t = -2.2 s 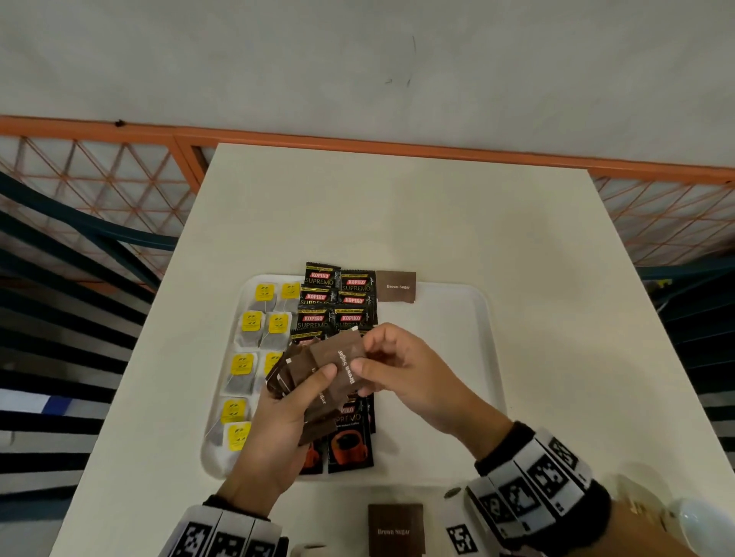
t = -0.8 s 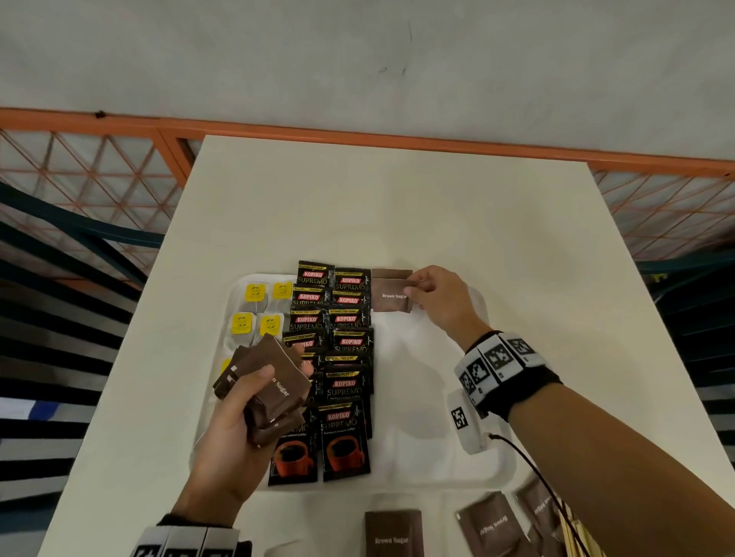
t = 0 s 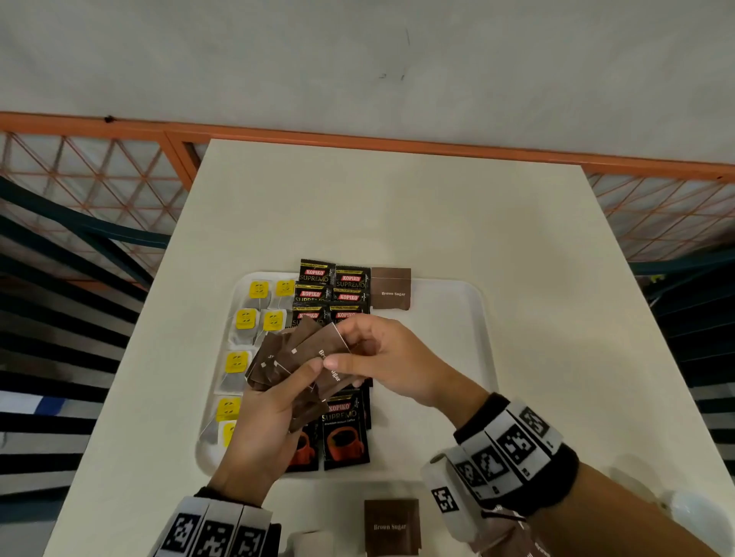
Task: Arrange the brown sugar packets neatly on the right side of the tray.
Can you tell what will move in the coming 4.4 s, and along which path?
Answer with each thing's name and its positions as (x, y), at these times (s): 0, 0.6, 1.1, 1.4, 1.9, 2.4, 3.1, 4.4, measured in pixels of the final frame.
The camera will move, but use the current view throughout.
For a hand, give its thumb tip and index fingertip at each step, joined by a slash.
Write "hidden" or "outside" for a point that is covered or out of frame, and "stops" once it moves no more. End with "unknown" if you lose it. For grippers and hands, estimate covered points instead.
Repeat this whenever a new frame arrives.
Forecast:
bunch of brown sugar packets: (287, 368) (297, 361) (276, 367) (278, 369) (298, 371) (300, 378) (296, 378) (310, 379)
brown sugar packet: (325, 354) (325, 343) (365, 325) (398, 306) (390, 306) stops
brown sugar packet: hidden hidden hidden hidden hidden (339, 346) (355, 356) (387, 316)
left hand: (332, 359)/(320, 329) (346, 378)/(326, 333) (300, 359)/(304, 339) (305, 368)/(306, 343) (323, 365)/(328, 345) (335, 371)/(338, 352) (329, 369)/(328, 356) (325, 372)/(338, 350)
right hand: (327, 357)/(325, 342) (338, 324)/(333, 327) (378, 328)/(379, 327) (409, 307)/(406, 305) (401, 300)/(415, 298) (350, 340)/(342, 337) (371, 349)/(371, 329) (379, 306)/(379, 307)

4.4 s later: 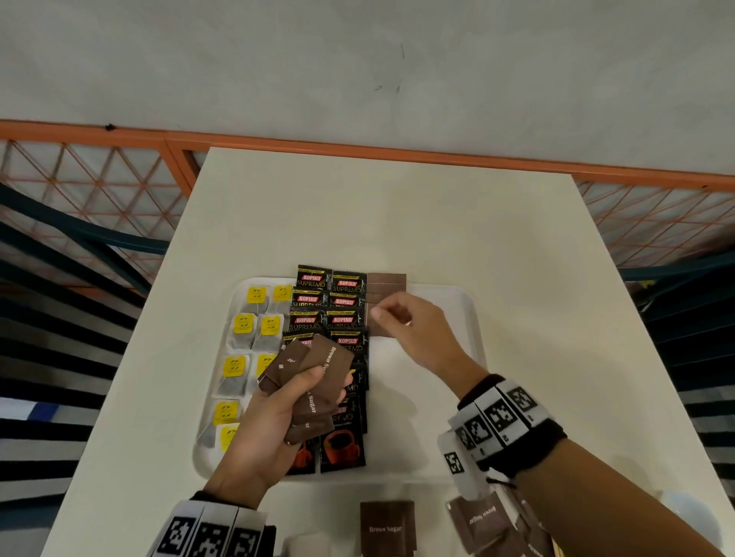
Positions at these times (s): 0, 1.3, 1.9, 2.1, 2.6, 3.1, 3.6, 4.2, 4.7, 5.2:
bunch of brown sugar packets: (307, 381) (273, 388) (282, 388) (287, 387) (277, 387) (292, 394) (288, 400) (280, 407) (296, 400) (307, 411)
brown sugar packet: hidden hidden hidden hidden (322, 372) (340, 366) (346, 364) (391, 341) (385, 348) (385, 346)
left hand: (321, 374)/(334, 353) (288, 361)/(286, 339) (283, 373)/(294, 339) (293, 369)/(302, 339) (308, 369)/(304, 349) (326, 377)/(326, 365) (315, 376)/(316, 368) (291, 387)/(306, 372) (309, 390)/(320, 370) (332, 387)/(337, 371)
right hand: (374, 310)/(374, 312) (401, 329)/(396, 326) (393, 330)/(402, 326) (395, 330)/(415, 318) (327, 379)/(330, 373) (341, 365)/(341, 342) (367, 362)/(362, 357) (409, 338)/(409, 338) (406, 343)/(408, 342) (344, 366)/(338, 367)

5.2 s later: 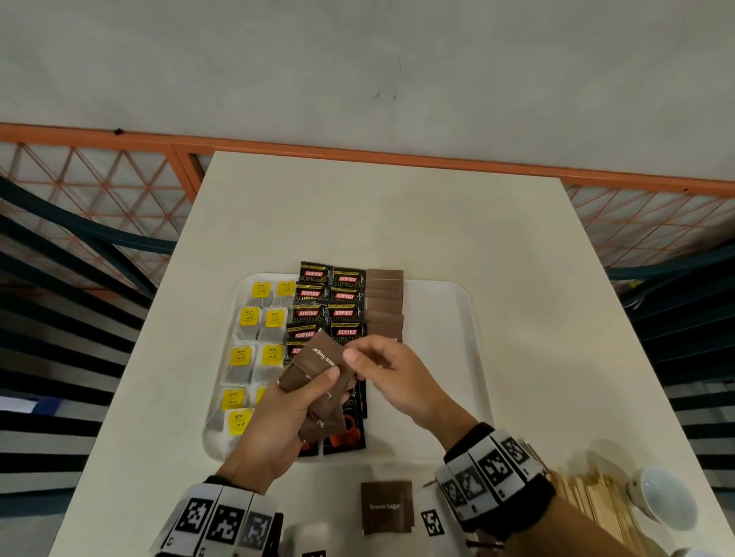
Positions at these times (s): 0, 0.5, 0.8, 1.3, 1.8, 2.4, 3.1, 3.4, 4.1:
bunch of brown sugar packets: (312, 393) (310, 394) (308, 399) (304, 404) (299, 404) (307, 405) (305, 406) (295, 415) (289, 425)
brown sugar packet: (325, 357) (338, 357) (340, 365) (389, 349) (386, 344) stops
brown sugar packet: hidden hidden hidden hidden hidden (328, 369) (346, 377) (382, 366) (383, 361)
left hand: (336, 371)/(340, 357) (322, 351)/(335, 350) (328, 365)/(334, 353) (315, 372)/(328, 364) (305, 391)/(321, 370) (327, 378)/(328, 363) (330, 383)/(330, 367) (314, 393)/(320, 383) (303, 400)/(310, 386)
right hand: (346, 351)/(341, 353) (362, 375)/(346, 371) (362, 370)/(363, 350) (401, 355)/(395, 356) (397, 342)/(402, 341) (345, 370)/(343, 370) (367, 380)/(367, 366) (399, 371)/(397, 369) (402, 360)/(406, 356)

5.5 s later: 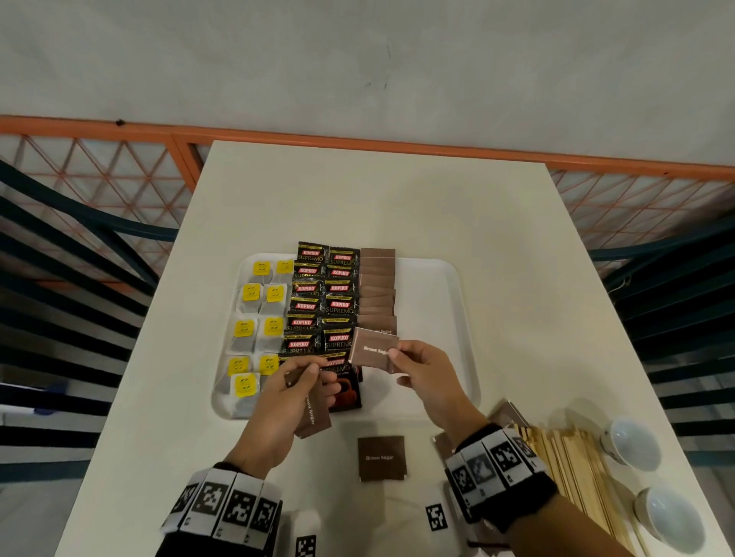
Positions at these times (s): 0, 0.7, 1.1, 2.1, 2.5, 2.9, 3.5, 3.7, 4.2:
bunch of brown sugar packets: (310, 401) (324, 396) (310, 378) (324, 400) hidden hidden hidden hidden hidden
brown sugar packet: (374, 349) (378, 342) (379, 334) (379, 334) (379, 334) (379, 334) hidden hidden hidden
brown sugar packet: hidden hidden (353, 375) (383, 352) (382, 348) (382, 348) (382, 348) (382, 348) hidden
brown sugar packet: hidden hidden hidden hidden (334, 380) (354, 376) (381, 365) stops
stack of brown sugar packets: (381, 457) (381, 457) (381, 457) (381, 457) (381, 457) (381, 457) (383, 457) (383, 456) (405, 457)
left hand: (315, 365)/(326, 361) (320, 390)/(332, 351) (332, 376)/(331, 340) (324, 382)/(342, 363) (331, 368)/(338, 353) (342, 367)/(341, 365) (384, 468)/(380, 418) (384, 463)/(379, 416) (404, 460)/(396, 467)
right hand: (390, 350)/(386, 349) (394, 339)/(400, 338) (361, 357)/(357, 364) (389, 351)/(396, 336) (392, 335)/(405, 329) (369, 377)/(366, 372) (392, 358)/(398, 355) (395, 357)/(406, 350) (500, 406)/(513, 389)

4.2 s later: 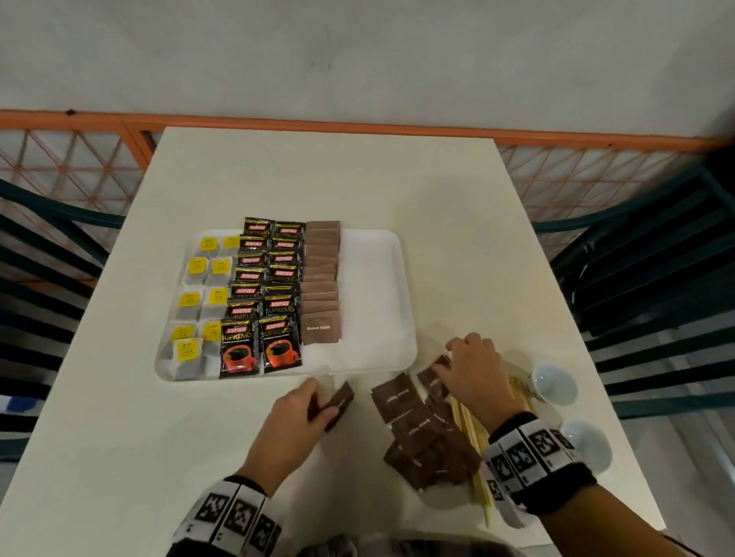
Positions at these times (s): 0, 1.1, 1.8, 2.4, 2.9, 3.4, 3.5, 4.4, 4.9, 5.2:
stack of brown sugar packets: (336, 404) (335, 434) (370, 437) (348, 440) (345, 450) (344, 452) (341, 451) (334, 446) (305, 423) (292, 399)
loose pile of brown sugar packets: (425, 434) (399, 428) (376, 449) (362, 448) (378, 450) (378, 450) (378, 450) (386, 467) (381, 446) (376, 378)
left hand: (336, 406)/(325, 411) (345, 425)/(352, 415) (376, 433)/(375, 416) (349, 445)/(355, 412) (340, 463)/(376, 397) (340, 463)/(370, 404) (337, 461)/(368, 403) (338, 453)/(344, 409) (310, 428)/(308, 399) (300, 401)/(295, 375)
right hand: (433, 358)/(448, 343) (384, 431)/(401, 404) (362, 492)/(395, 447) (346, 471)/(379, 401) (417, 435)/(421, 419) (405, 435)/(418, 415) (402, 437)/(418, 409) (373, 470)/(397, 407) (376, 461)/(378, 421) (372, 389)/(374, 386)

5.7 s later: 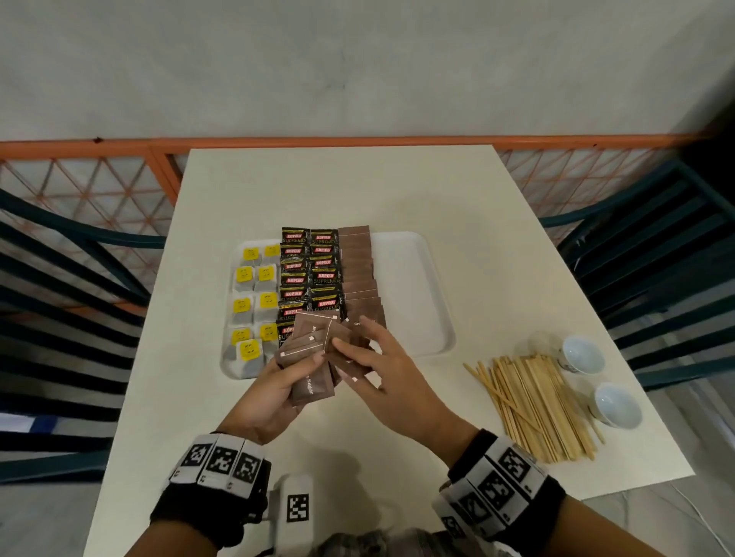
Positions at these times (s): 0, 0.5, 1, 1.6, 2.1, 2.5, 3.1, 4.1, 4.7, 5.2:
stack of brown sugar packets: (312, 356) (302, 367) (304, 360) (277, 370) (296, 353) (301, 352) (290, 357) (299, 360) (290, 362) (292, 362)
loose pile of brown sugar packets: (348, 348) (338, 370) hidden hidden hidden hidden hidden hidden hidden hidden
brown sugar packet: hidden hidden (408, 337) (370, 327) (369, 328) (374, 311) hidden hidden hidden hidden
brown sugar packet: hidden hidden hidden hidden hidden (354, 328) (386, 314) stops
brown sugar packet: hidden hidden hidden hidden hidden hidden hidden (333, 348) (384, 325) (384, 328)
left hand: (326, 366)/(337, 337) (319, 361)/(327, 344) (313, 357)/(308, 333) (283, 366)/(281, 346) (309, 343)/(297, 331) (321, 346)/(323, 332) (312, 365)/(303, 342) (328, 359)/(317, 344) (313, 364)/(306, 342) (314, 364)/(305, 340)
right hand: (342, 368)/(332, 332) (326, 393)/(319, 349) (410, 335)/(399, 332) (379, 322)/(380, 321) (380, 320)/(388, 305) (337, 346)/(344, 337) (386, 320)/(391, 314) (338, 353)/(340, 347) (390, 325)/(390, 319) (383, 327)/(382, 306)

